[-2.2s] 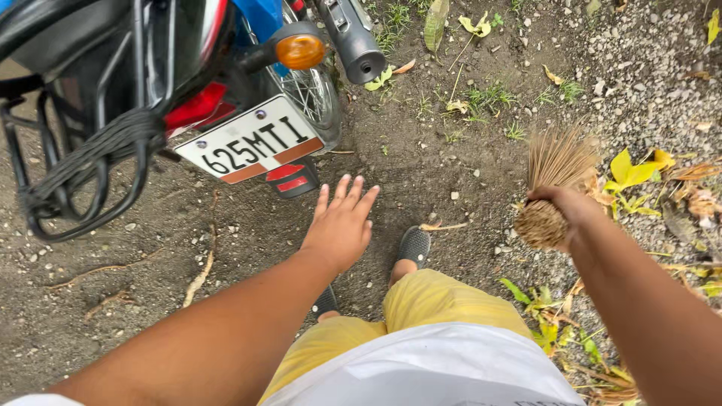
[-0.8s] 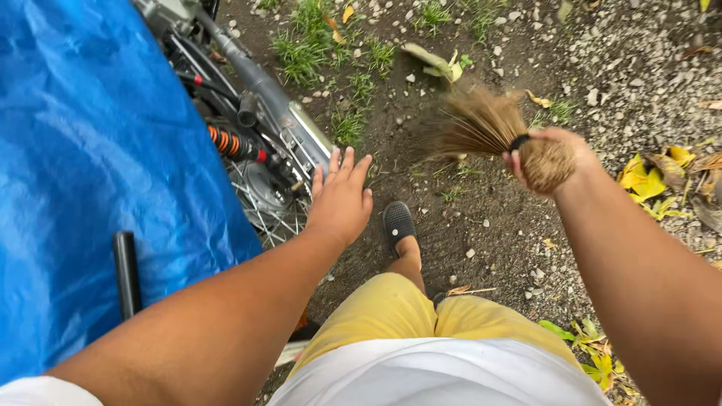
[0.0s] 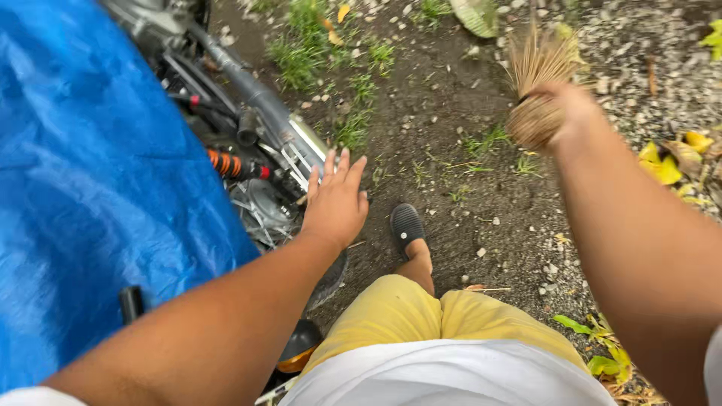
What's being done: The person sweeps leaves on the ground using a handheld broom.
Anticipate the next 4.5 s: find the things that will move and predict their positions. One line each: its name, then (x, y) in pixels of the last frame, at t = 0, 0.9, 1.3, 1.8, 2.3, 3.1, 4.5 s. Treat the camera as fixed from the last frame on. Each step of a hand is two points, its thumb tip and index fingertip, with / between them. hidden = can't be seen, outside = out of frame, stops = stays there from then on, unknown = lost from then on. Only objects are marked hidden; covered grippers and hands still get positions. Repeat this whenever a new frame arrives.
stick broom with black band: (541, 90) (553, 267) outside outside outside outside outside
left hand: (361, 196)/(361, 158) (427, 242)/(446, 210) (500, 326)/(528, 305) (582, 363)/(586, 333) outside outside outside
right hand: (539, 83)/(532, 88) (583, 289)/(557, 282) outside outside outside outside outside

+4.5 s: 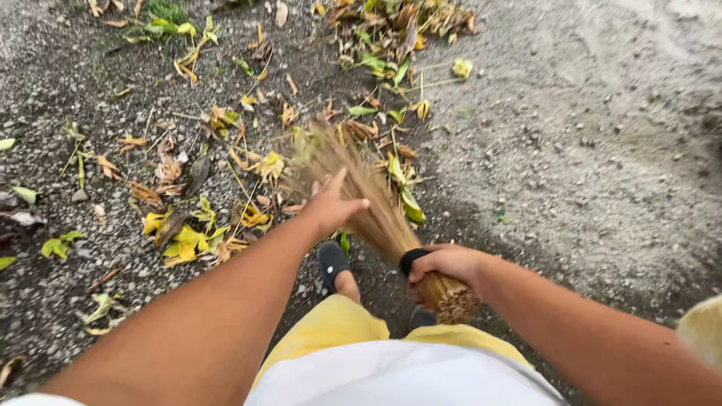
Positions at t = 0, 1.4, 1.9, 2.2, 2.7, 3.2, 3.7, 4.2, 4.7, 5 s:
stick broom with black band: (378, 220) (485, 168) (418, 81) (560, 123) (406, 39) (503, 63) outside outside outside outside
left hand: (366, 198)/(344, 175) (321, 156)/(312, 123) (372, 112)/(364, 88) (414, 81)/(408, 54) (398, 61)/(393, 37) outside outside outside outside outside
right hand: (415, 274)/(408, 262) (459, 160)/(456, 169) (463, 99)/(450, 121) (554, 116)/(545, 125) (441, 58)/(431, 77) (465, 59)/(463, 67) outside/(489, 8) outside outside outside

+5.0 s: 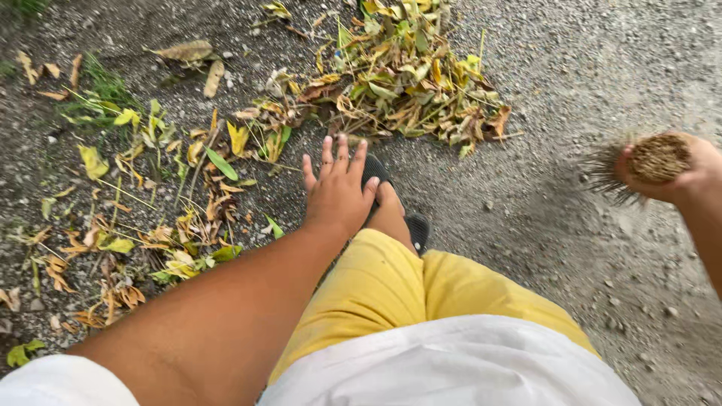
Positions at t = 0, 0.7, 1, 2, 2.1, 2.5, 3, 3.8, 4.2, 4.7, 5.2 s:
stick broom with black band: (641, 165) (444, 91) (489, 123) (419, 6) outside outside outside outside outside outside outside
left hand: (375, 180)/(362, 141) (355, 92)/(343, 56) (353, 88)/(340, 55) (402, 11)/outside outside outside outside outside outside outside outside
right hand: (643, 138)/(636, 142) (478, 119)/(472, 133) (479, 96)/(471, 111) (413, 16)/(411, 30) outside outside outside outside outside outside outside

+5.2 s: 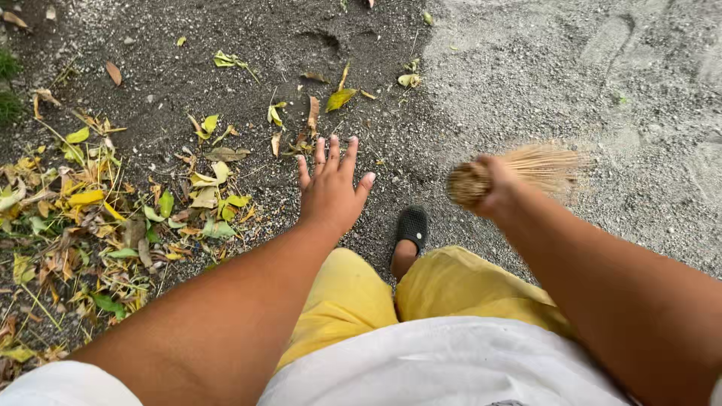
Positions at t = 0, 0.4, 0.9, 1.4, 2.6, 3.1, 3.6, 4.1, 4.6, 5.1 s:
stick broom with black band: (508, 177) (411, 139) (484, 82) outside outside outside outside outside outside outside
left hand: (369, 173)/(352, 136) (364, 154)/(347, 119) (355, 60)/(340, 24) (322, 7)/outside outside outside outside outside outside outside
right hand: (482, 160)/(467, 167) (465, 163)/(451, 172) (462, 64)/(455, 76) (470, 6)/(468, 32) outside outside outside outside outside outside

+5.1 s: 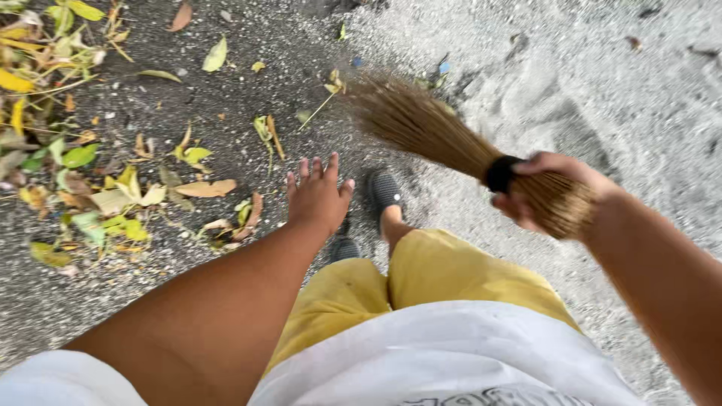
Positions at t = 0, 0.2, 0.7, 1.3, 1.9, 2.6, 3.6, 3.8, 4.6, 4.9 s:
stick broom with black band: (468, 152) (542, 119) (520, 111) (477, 11) (499, 52) (392, 186) (341, 270) (263, 224) (264, 380) (106, 224)
left hand: (352, 181)/(334, 153) (374, 150)/(355, 122) (359, 142)/(336, 121) (355, 133)/(328, 117) (352, 184)/(320, 172) (358, 273)/(316, 262) (286, 280)/(249, 299) (284, 291)/(248, 311) (212, 381)/(189, 393) outside
right hand: (525, 170)/(503, 185) (563, 133)/(550, 149) (565, 112)/(544, 125) outside/(489, 29) (544, 59)/(535, 65) (420, 198)/(420, 201) (330, 255)/(345, 250) (225, 212)/(240, 217) (240, 371)/(255, 369) (62, 184)/(96, 190)

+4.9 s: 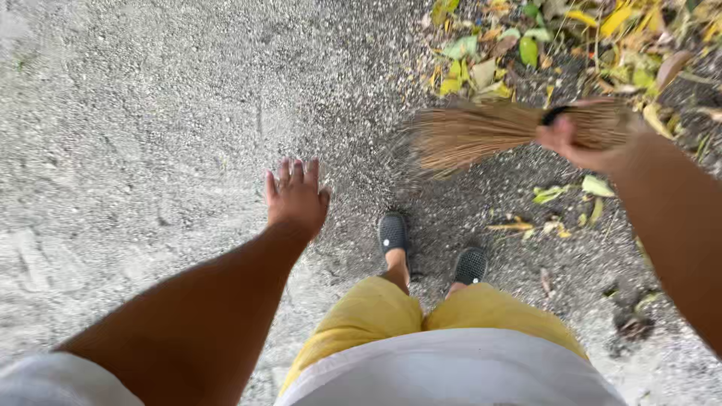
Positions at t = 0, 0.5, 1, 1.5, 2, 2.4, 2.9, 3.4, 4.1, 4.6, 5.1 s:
stick broom with black band: (519, 126) (423, 158) (502, 73) outside outside outside outside outside outside outside outside
left hand: (325, 186)/(310, 156) (355, 181)/(343, 153) (345, 157)/(327, 132) (538, 9)/outside (474, 4)/outside outside outside outside outside outside outside
right hand: (577, 115)/(554, 128) (439, 171)/(430, 191) (541, 47)/(521, 76) outside outside outside outside outside outside outside outside

